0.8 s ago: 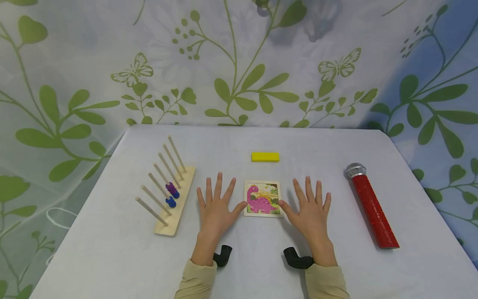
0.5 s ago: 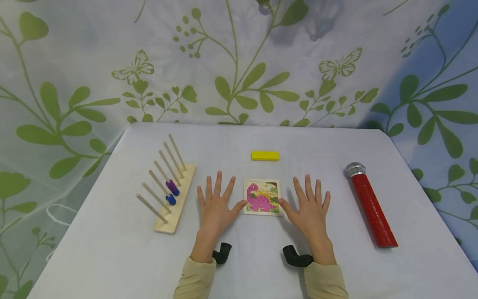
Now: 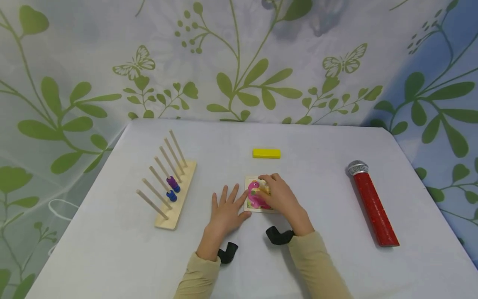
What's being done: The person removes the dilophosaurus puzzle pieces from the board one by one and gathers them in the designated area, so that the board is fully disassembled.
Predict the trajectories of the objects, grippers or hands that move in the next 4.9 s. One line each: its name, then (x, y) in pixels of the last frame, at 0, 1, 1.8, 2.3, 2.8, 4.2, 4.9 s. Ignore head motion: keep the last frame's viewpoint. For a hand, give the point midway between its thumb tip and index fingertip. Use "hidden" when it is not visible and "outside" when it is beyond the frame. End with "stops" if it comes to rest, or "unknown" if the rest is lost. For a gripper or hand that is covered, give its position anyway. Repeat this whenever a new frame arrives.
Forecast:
puzzle piece with pink dinosaur head: (253, 185) (254, 186) (292, 179) (292, 181) hidden hidden (293, 180)
pale puzzle piece with small pink tab: (264, 186) (264, 186) (264, 186) (264, 186) (264, 186) (266, 184) (305, 180)
right hand: (262, 187) (257, 188) (297, 178) (298, 178) (273, 184) (274, 183) (313, 179)

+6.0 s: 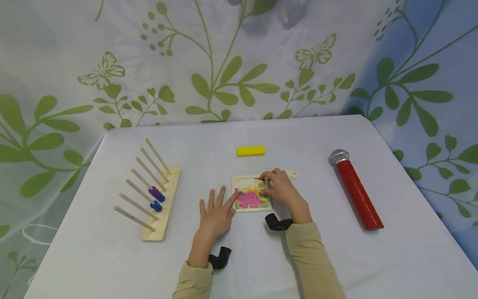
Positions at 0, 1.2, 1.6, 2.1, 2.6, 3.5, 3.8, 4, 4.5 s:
puzzle piece with dark green foliage: (261, 183) (305, 174) stops
puzzle piece with pink dinosaur neck: (241, 194) (241, 194) (241, 194) (241, 194) (241, 193) (273, 185) (277, 187) (277, 188) hidden
right hand: (263, 186) (313, 173) (314, 170) (254, 184) (246, 195) (277, 186) (283, 186) (282, 186) (256, 191)

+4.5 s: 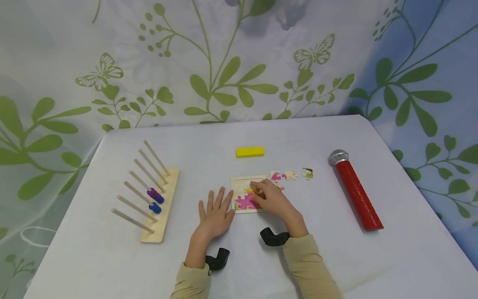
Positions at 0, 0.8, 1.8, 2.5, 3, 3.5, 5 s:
pink and yellow dinosaur back puzzle piece: (250, 194) (259, 191) (284, 187) (293, 188) stops
green and orange puzzle piece: (261, 194) (261, 194) (261, 194) (260, 193) (259, 193) (305, 188) (309, 188)
right hand: (255, 192) (266, 187) (274, 187) (265, 196) (267, 191) (311, 181) (243, 204)

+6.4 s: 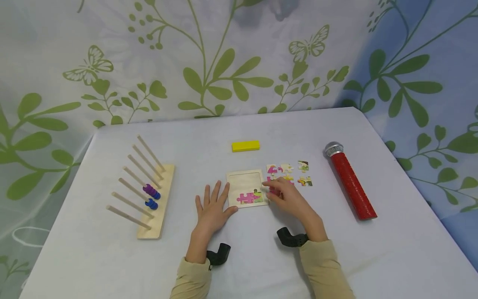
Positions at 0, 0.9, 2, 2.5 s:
pink dinosaur belly puzzle piece: (246, 199) (246, 198) (287, 193) (296, 195)
right hand: (267, 192) (252, 200) (278, 191) (264, 198)

